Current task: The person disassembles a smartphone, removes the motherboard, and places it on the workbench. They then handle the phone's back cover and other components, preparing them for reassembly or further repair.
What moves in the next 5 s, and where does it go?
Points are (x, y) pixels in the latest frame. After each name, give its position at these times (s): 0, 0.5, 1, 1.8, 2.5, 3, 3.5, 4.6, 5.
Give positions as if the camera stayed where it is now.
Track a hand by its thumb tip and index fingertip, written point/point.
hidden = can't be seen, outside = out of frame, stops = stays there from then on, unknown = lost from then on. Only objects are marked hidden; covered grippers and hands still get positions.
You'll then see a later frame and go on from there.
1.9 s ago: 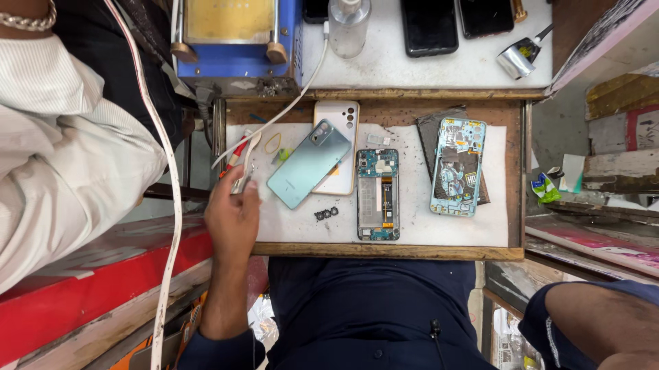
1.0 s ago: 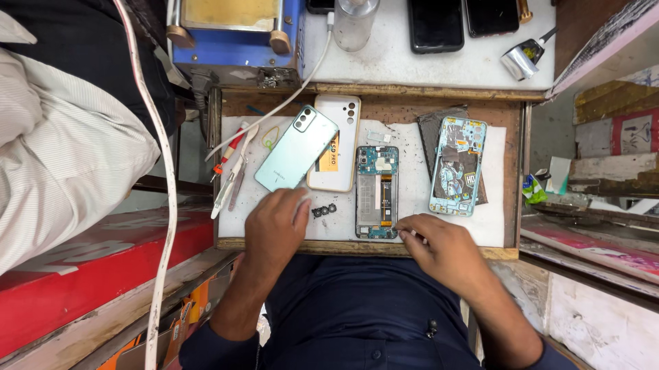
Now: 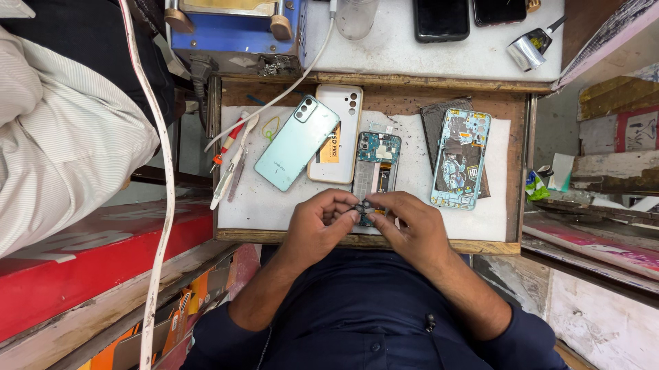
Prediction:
light blue phone back cover: (297, 143) (297, 143) (297, 143) (297, 143) (297, 143) (297, 143) (302, 144) (267, 121) (266, 122)
opened phone body with circuit boards: (376, 180) (376, 180) (376, 180) (376, 180) (389, 184) stops
small black camera lens bracket: (362, 209) (368, 213) (355, 210) (355, 209) (363, 210) (326, 200) (311, 199) stops
left hand: (355, 216)/(357, 201) (354, 218)/(364, 206) (346, 209)/(351, 199) (353, 211)/(355, 203) (359, 209)/(361, 207) (324, 200)/(324, 195) (303, 187)/(287, 158) (259, 146)/(256, 131) (263, 148)/(261, 132)
right hand: (371, 219)/(373, 197) (376, 215)/(378, 206) (373, 221)/(368, 210) (403, 224)/(405, 204) (403, 212)/(410, 186) (368, 215)/(367, 196) (417, 188)/(419, 169) (407, 227)/(401, 219) (404, 226)/(400, 219)

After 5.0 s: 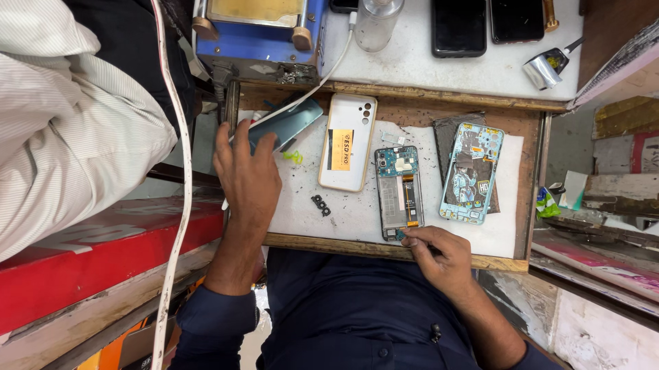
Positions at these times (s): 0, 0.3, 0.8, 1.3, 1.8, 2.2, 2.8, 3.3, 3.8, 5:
opened phone body with circuit boards: (399, 193) (399, 193) (399, 193) (399, 193) (399, 193) (387, 191) stops
floral phone case with white interior: (348, 142) (348, 142) (348, 142) (348, 142) (348, 142) (348, 142) (350, 149) (330, 154) (447, 183) (498, 180)
small grey strip: hidden (289, 144) (287, 168) (285, 196) (295, 205) (303, 212) stops
left hand: (275, 152)/(274, 136) (279, 139)/(275, 133) (287, 158)/(277, 155) (283, 206)/(276, 205) (347, 226)/(342, 210) (362, 230)/(357, 211) (330, 203)/(326, 196) (292, 194)/(296, 179) (384, 230)/(382, 202) (392, 146)/(395, 138)
right hand: (411, 236)/(407, 229) (412, 236)/(407, 227) (413, 234)/(409, 225) (427, 232)/(423, 222) (420, 241)/(424, 220) (398, 246)/(398, 227) (403, 236)/(400, 223) (408, 235)/(407, 221) (470, 189)/(481, 159) (492, 180)/(516, 157)

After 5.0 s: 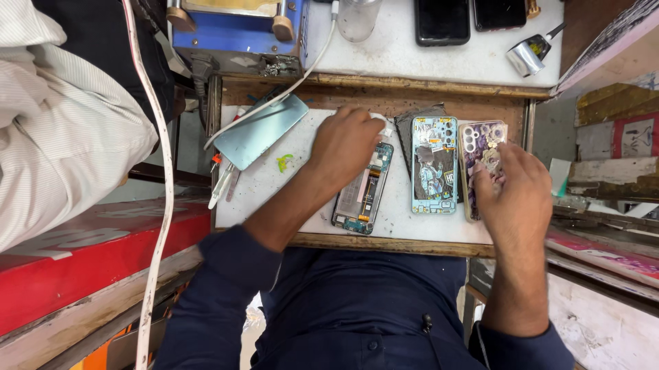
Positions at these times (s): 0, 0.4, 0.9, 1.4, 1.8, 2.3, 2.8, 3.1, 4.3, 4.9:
small pale SIM tray: hidden (385, 132) (355, 137) (319, 142) stops
left hand: (380, 139)/(382, 130) (380, 135)/(381, 129) (386, 125)/(383, 122) (309, 161)/(306, 147) (310, 211)/(299, 190) (296, 186)/(282, 166) (287, 184)/(277, 169) (333, 214)/(330, 196) (361, 190)/(374, 167) (363, 193)/(375, 169)
right hand: (480, 170)/(502, 146) (433, 198)/(436, 181) (363, 236)/(358, 220) (375, 224)/(371, 209) (374, 219)/(373, 192) (377, 206)/(372, 187) (373, 254)/(363, 246) (389, 233)/(382, 223) (372, 231)/(369, 213) (373, 231)/(370, 216)

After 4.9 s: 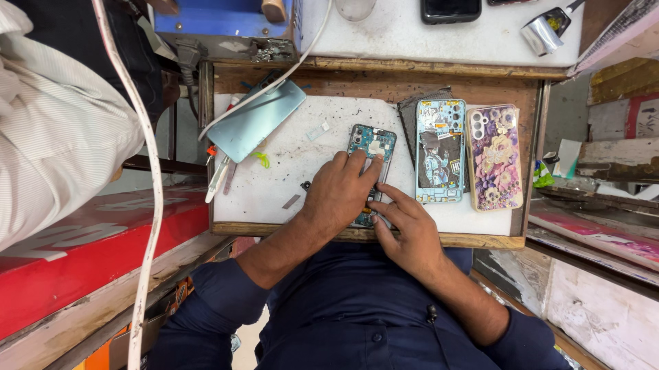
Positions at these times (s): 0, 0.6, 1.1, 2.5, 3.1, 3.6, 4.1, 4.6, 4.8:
opened phone body with circuit boards: (366, 176) (365, 177) (362, 167) (347, 165) stops
left hand: (365, 180)/(377, 156) (368, 172)/(379, 151) (367, 204)/(377, 164) (364, 203)/(374, 182) (370, 208)/(373, 185) (374, 206)/(375, 183) stops
right hand: (376, 220)/(373, 204) (379, 217)/(376, 203) (410, 218)/(405, 215) (391, 201)/(386, 179) (396, 201)/(383, 180) (385, 178)/(389, 172) (385, 177)/(390, 170) stops

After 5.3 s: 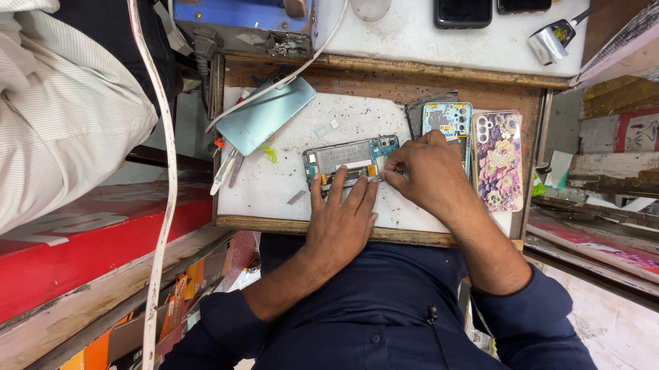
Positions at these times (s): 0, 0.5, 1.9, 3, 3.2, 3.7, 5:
opened phone body with circuit boards: (353, 163) (354, 164) (354, 164) (355, 166) (381, 181) (401, 180) (390, 181)
left hand: (375, 217)/(374, 182) (375, 217)/(376, 182) (376, 214)/(380, 185) (352, 197)/(332, 166) (381, 213)/(353, 187) (364, 215)/(370, 192) (276, 164)/(267, 152)
right hand: (385, 175)/(393, 168) (384, 177)/(393, 171) (386, 176)/(399, 174) (411, 189)/(419, 166) (406, 181)/(428, 141) (418, 157)/(439, 114) (413, 152)/(374, 145)

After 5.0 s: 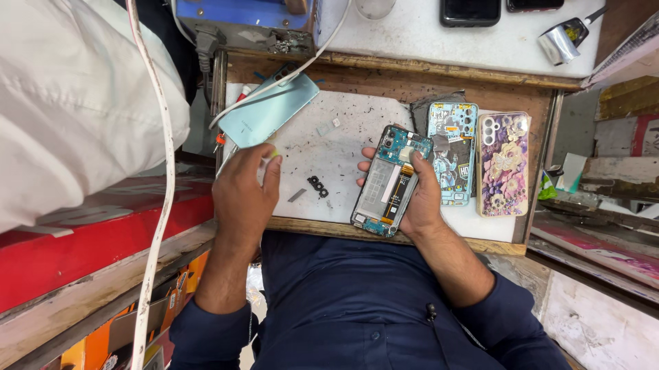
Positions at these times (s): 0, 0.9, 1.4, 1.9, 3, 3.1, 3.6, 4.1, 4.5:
opened phone body with circuit boards: (392, 181) (390, 176) (388, 181) (380, 176) (372, 166) stops
light blue phone midframe: (451, 153) (451, 153) (451, 153) (451, 153) (449, 153) (449, 152) (348, 175) (296, 158) (286, 156)
small black camera lens bracket: (318, 186) (320, 187) (317, 176) hidden (304, 157) stops
left hand: (279, 161)/(271, 149) (318, 197)/(314, 174) (318, 185)/(311, 174) (322, 177)/(313, 152) (342, 186)/(328, 154) (328, 188)/(320, 165) (349, 206)/(349, 170) (270, 172)/(300, 152) (261, 172)/(296, 149)
right hand: (418, 152)/(379, 144) (433, 146)/(388, 133) (408, 150)/(375, 144) (401, 149)/(373, 140) (422, 206)/(424, 190) (421, 207)/(425, 195) (350, 247)/(355, 238) (372, 231)/(368, 201) (371, 197)/(390, 149)

